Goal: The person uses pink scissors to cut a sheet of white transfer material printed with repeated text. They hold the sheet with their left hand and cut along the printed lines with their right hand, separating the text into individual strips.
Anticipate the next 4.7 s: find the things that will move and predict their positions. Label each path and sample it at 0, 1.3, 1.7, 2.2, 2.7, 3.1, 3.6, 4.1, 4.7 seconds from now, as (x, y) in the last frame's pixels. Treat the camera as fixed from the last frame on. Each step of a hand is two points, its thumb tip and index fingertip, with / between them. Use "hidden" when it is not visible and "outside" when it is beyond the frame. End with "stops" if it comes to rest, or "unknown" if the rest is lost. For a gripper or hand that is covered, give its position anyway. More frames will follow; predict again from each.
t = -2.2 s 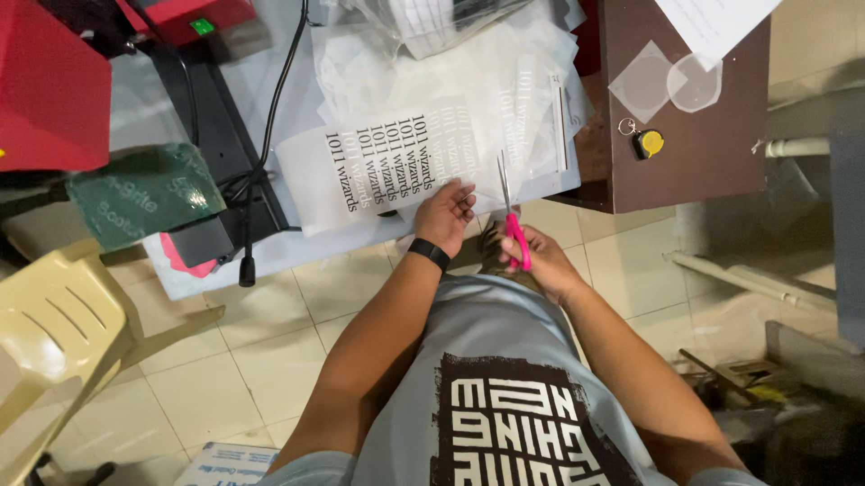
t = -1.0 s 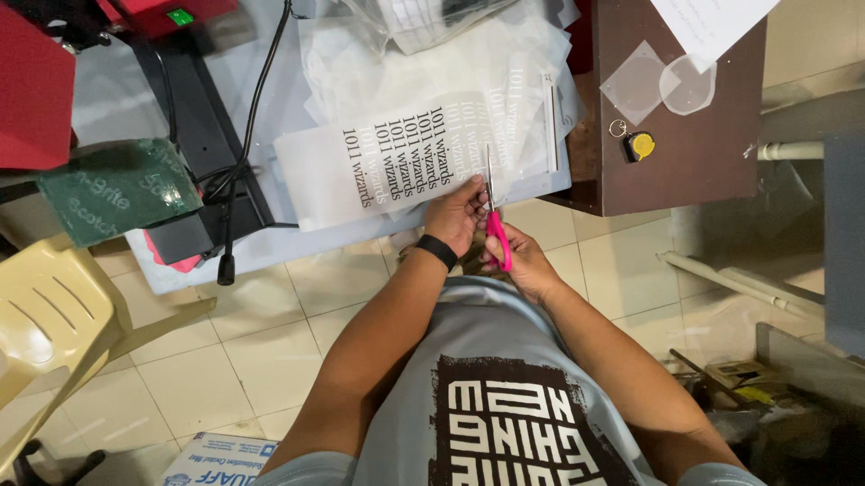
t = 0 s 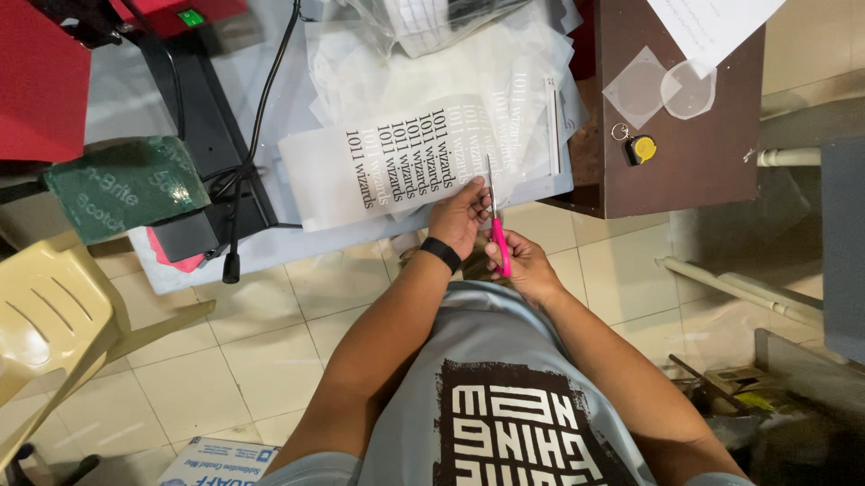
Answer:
pink-handled scissors: (496, 219) (494, 217) (496, 216) (495, 216) (497, 215) (496, 211) (494, 206) stops
right hand: (485, 244)/(484, 236) (483, 242)/(482, 237) (485, 242)/(484, 236) (485, 241)/(486, 233) (488, 238)/(487, 233) (487, 235)/(485, 230) (485, 228)/(484, 225) stops

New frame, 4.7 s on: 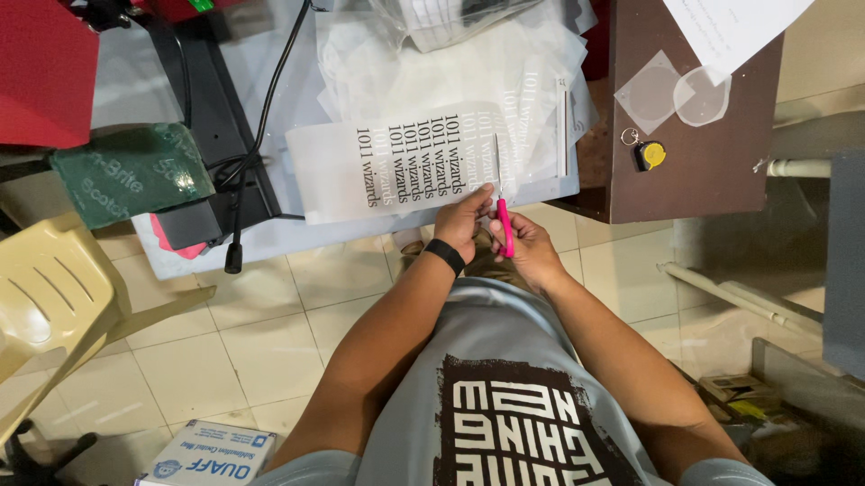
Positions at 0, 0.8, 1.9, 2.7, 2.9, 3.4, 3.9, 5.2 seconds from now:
pink-handled scissors: (501, 198) (504, 195) (505, 192) (502, 183) (503, 182) (504, 177) (504, 172) (507, 159)
white transfer sheet printed with "1011 wizards": (399, 161) (402, 162) (403, 167) (402, 165) (401, 165) (403, 166) (404, 167) (412, 178)
right hand: (490, 221)/(489, 217) (492, 219)/(490, 216) (492, 214)/(491, 213) (492, 205)/(490, 207) (491, 205)/(490, 208) (491, 198)/(491, 203) (493, 191)/(491, 202) (500, 179)/(499, 193)

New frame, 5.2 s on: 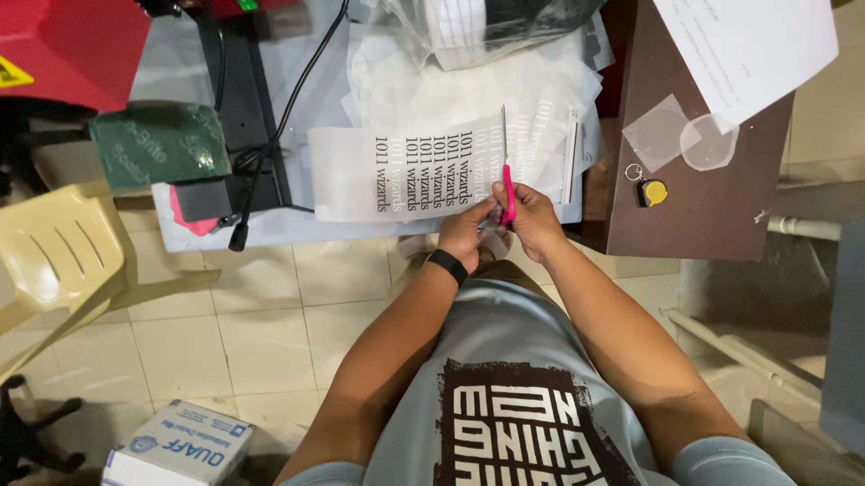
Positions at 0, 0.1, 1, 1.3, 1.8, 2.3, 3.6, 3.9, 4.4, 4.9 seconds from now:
pink-handled scissors: (506, 166) (506, 166) (500, 172) (502, 160) (495, 233) (483, 217) (486, 219) stops
white transfer sheet printed with "1011 wizards": (412, 173) (412, 174) (399, 178) (395, 175) (390, 157) (387, 158) (390, 159) stops
left hand: (505, 198)/(495, 206) (505, 197)/(496, 205) (480, 213)/(476, 218) (456, 202)/(451, 208) (471, 175)/(472, 181) (474, 180)/(468, 185) (477, 181)/(471, 186) (478, 183)/(473, 188) (483, 187)/(478, 191) (484, 191)/(476, 193)
right hand: (496, 184)/(494, 198) (494, 182)/(494, 196) (473, 196)/(488, 186) (476, 195)/(495, 176) (482, 261)/(481, 254) (471, 242)/(472, 238) (474, 245)/(475, 235) (475, 243)/(477, 235) (476, 240)/(475, 235) (477, 236)/(476, 232)

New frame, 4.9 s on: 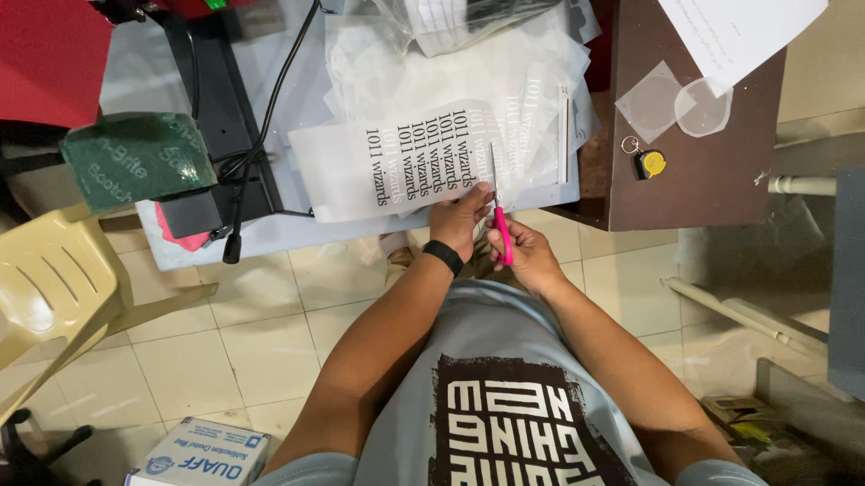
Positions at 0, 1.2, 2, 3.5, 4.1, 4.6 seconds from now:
pink-handled scissors: (499, 207) (498, 203) (500, 197) (503, 179) (503, 168) (506, 161)
right hand: (488, 231)/(486, 227) (487, 226)/(487, 226) (489, 219)/(489, 221) (493, 200)/(491, 202) (492, 190)/(493, 194) (494, 181)/(493, 187)

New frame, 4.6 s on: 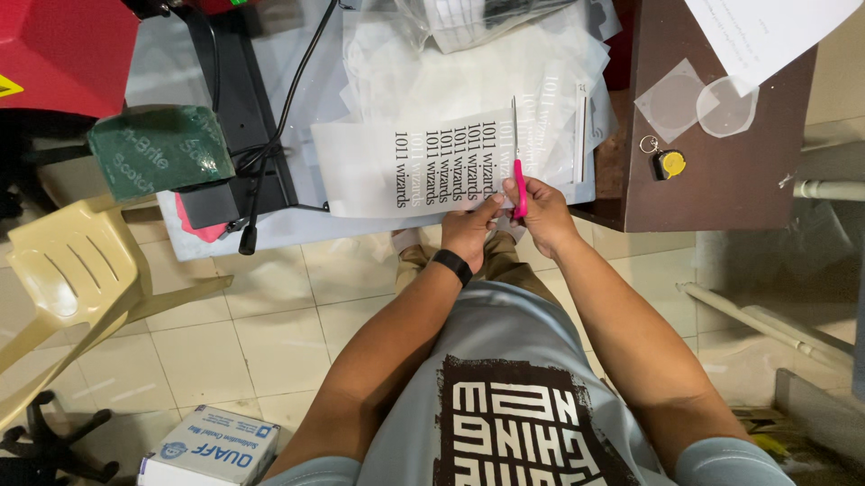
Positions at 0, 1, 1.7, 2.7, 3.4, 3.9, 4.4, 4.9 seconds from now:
pink-handled scissors: (518, 159) (511, 145) (530, 159) (502, 223) (505, 222) (508, 219) (508, 214) (508, 210)
white transfer sheet printed with "1011 wizards": (418, 165) (411, 166) (395, 163) (403, 165) (403, 164) (408, 166) stops
left hand: (505, 194)/(498, 198) (497, 193)/(492, 201) (474, 184)/(472, 190) (492, 186)/(485, 192) (494, 185)/(488, 192) (499, 191)/(494, 200) stops
right hand: (505, 180)/(505, 185) (496, 165)/(503, 170) (506, 187)/(518, 180) (491, 253)/(494, 237) (494, 250)/(495, 241) (497, 245)/(496, 239) (496, 240)/(497, 235) (494, 234)/(494, 231)

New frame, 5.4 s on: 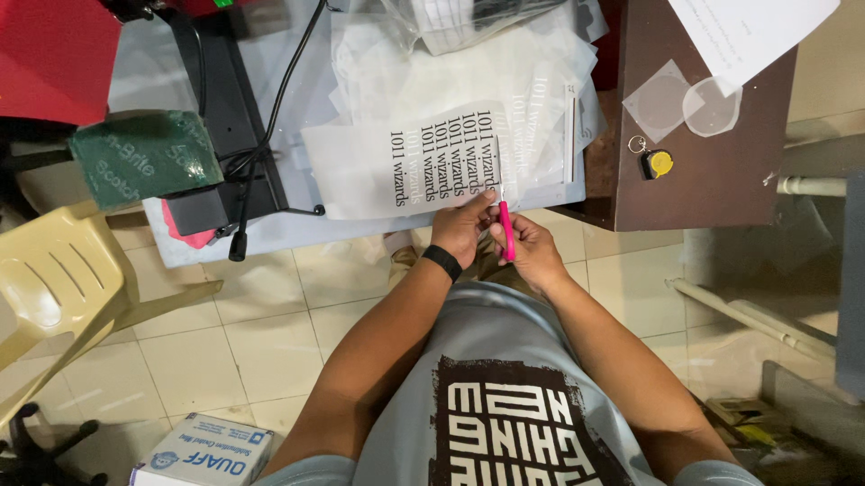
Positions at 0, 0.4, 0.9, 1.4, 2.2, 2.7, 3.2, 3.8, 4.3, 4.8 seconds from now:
pink-handled scissors: (503, 201) (505, 200) (506, 198) (509, 193) (512, 188) (511, 178) (513, 165) (516, 154) (503, 267) (465, 266)
white transfer sheet printed with "1011 wizards": (406, 163) (409, 162) (410, 164) (411, 164) (414, 166) (415, 166) (416, 168) (404, 169) (384, 171) (388, 173)
left hand: (498, 193)/(490, 201) (491, 186)/(487, 197) (493, 191)/(490, 206) (495, 197)/(486, 211) (495, 200)/(492, 211) (496, 204)/(492, 211) (498, 207)/(493, 214) (492, 206)/(488, 215) (455, 196)/(453, 207) (464, 212)/(461, 216)
right hand: (488, 224)/(489, 222) (491, 224)/(493, 223) (491, 220)/(493, 220) (495, 217)/(494, 216) (498, 211)/(497, 209) (499, 198)/(496, 208) (501, 185)/(500, 196) (498, 181)/(505, 181) (492, 290)/(491, 291) (452, 287)/(451, 286)

